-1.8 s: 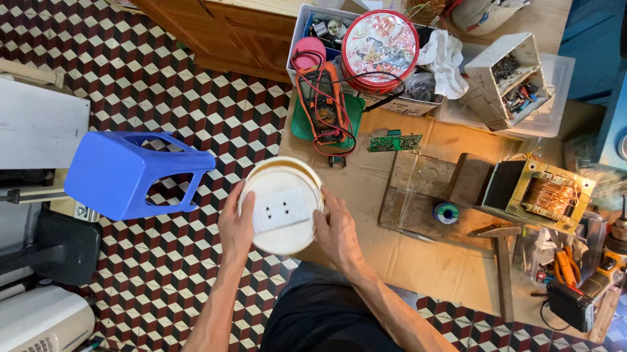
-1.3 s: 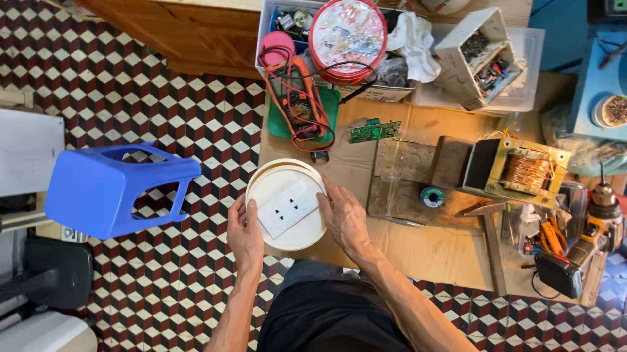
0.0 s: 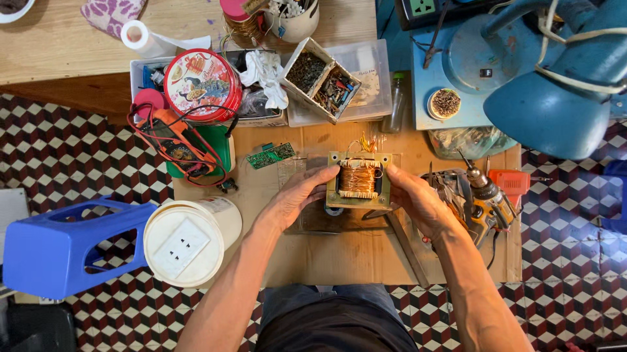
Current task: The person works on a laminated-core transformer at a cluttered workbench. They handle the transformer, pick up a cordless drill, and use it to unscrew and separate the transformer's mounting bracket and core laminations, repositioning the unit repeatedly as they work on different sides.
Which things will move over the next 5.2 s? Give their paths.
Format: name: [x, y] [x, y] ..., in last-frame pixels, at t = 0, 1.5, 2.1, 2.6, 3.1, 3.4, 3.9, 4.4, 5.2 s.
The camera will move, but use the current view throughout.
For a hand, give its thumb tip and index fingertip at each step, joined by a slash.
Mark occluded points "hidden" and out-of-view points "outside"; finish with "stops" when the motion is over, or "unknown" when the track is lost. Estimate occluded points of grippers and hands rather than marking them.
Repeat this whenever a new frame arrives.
laminated-core transformer with yellow wires: [360, 180] [353, 180] [362, 180] [358, 178] [358, 167] [359, 175] [359, 186] [362, 192] [363, 189]
long thin metal bolt: hidden hidden hidden hidden [316, 144] [281, 154] [348, 216] [400, 230] [383, 218]
left hand: [332, 173]/[340, 171] [324, 197]/[328, 163] [289, 161]/[285, 138] [304, 153]/[307, 151] [306, 149]/[303, 147] [286, 159]/[278, 153] [350, 224]/[348, 220] [361, 213]/[352, 174] [359, 211]/[359, 163]
right hand: [390, 169]/[372, 173] [387, 216]/[390, 165] [389, 219]/[396, 166] [388, 217]/[392, 167] [386, 206]/[386, 154] [384, 205]/[387, 154] [391, 214]/[408, 169] [387, 247]/[382, 236] [382, 234]/[371, 231]

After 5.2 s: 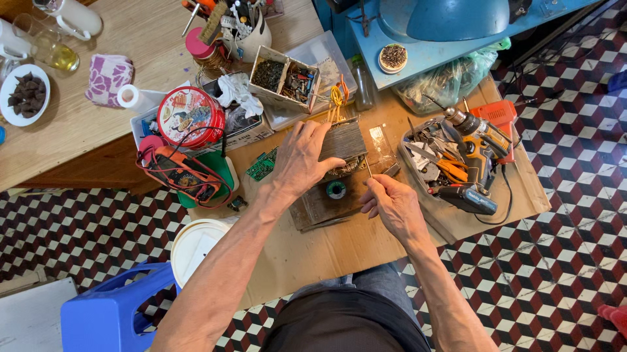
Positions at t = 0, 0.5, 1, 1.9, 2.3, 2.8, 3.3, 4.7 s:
laminated-core transformer with yellow wires: [340, 146] [340, 144] [339, 143] [331, 136] [330, 135] [334, 132] [340, 138] [342, 147]
left hand: [343, 167]/[327, 124] [346, 168]/[335, 119] [345, 167]/[334, 118] [317, 166]/[304, 125] [316, 163]/[303, 127] [344, 155]/[328, 113] [346, 158]/[335, 118] [348, 162]/[346, 121]
right hand: [372, 181]/[363, 186] [366, 174]/[360, 177] [362, 162]/[364, 159] [363, 156]/[350, 109] [363, 154]/[350, 111] [361, 153]/[347, 110] [382, 149]/[382, 142] [363, 160]/[367, 161]

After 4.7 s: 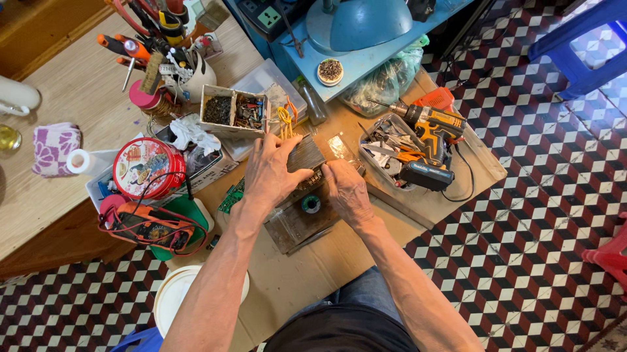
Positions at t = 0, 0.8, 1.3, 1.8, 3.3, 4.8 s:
yellow and black cordless drill: [431, 133] [431, 133] [431, 133] [431, 133] [390, 260] [372, 263]
right hand: [324, 169]/[328, 169] [323, 168]/[326, 167] [324, 168]/[326, 171] [398, 146]/[393, 148] [377, 266]/[385, 240] [360, 258]/[362, 248]

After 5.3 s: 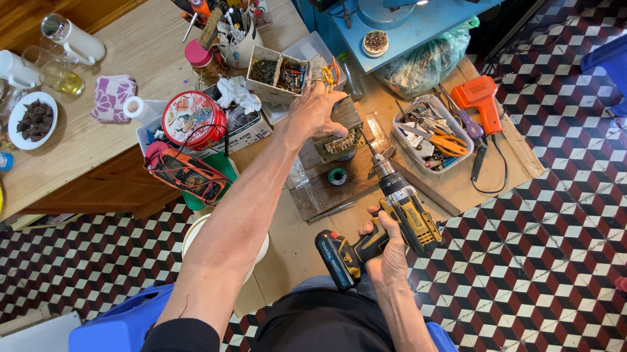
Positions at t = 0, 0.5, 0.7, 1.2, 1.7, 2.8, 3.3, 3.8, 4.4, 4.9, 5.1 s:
yellow and black cordless drill: [392, 225] [393, 224] [391, 224] [393, 223] [406, 225] [399, 221] [399, 221] [398, 220] [388, 223] stops

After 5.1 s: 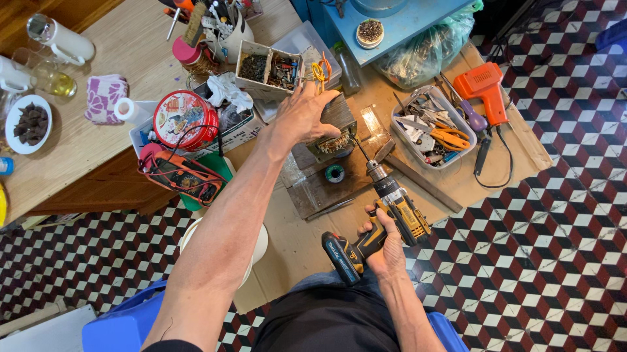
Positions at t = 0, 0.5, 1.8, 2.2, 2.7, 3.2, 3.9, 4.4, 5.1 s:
yellow and black cordless drill: [388, 221] [394, 239] [359, 235] [359, 236] [354, 236] [355, 236] [357, 235] [357, 236] [349, 240]
left hand: [338, 140]/[337, 92] [314, 154]/[297, 100] [317, 158]/[298, 119] stops
right hand: [380, 213]/[379, 206] [383, 233]/[385, 220] [349, 231]/[352, 220] [349, 231]/[350, 220] [349, 230]/[343, 223] [351, 230]/[344, 222] [351, 229]/[345, 221] [352, 230]/[346, 222] [345, 232]/[337, 224]

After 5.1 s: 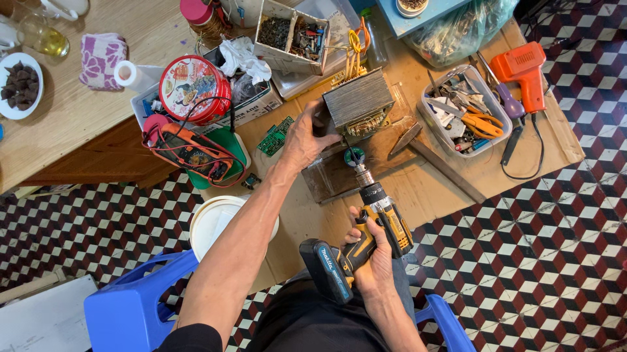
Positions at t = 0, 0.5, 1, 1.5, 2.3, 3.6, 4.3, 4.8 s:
laminated-core transformer with yellow wires: [359, 103] [359, 102] [359, 102] [359, 102] [357, 103] [374, 89] [382, 68] [382, 68]
yellow and black cordless drill: [374, 230] [376, 225] [377, 225] [377, 224] [426, 237] [535, 135] [502, 111] [499, 111]
left hand: [342, 141]/[326, 99] [339, 140]/[323, 102] [339, 140]/[324, 104] [339, 139]/[323, 103] [345, 135]/[321, 94] [391, 108]/[371, 57] [400, 94]/[381, 49] [400, 95]/[379, 52]
right hand: [371, 222]/[361, 213] [372, 218]/[366, 211] [372, 218]/[367, 211] [371, 217]/[366, 210] [412, 230]/[410, 216] [524, 132]/[514, 121] [497, 114]/[485, 109] [492, 113]/[480, 107]

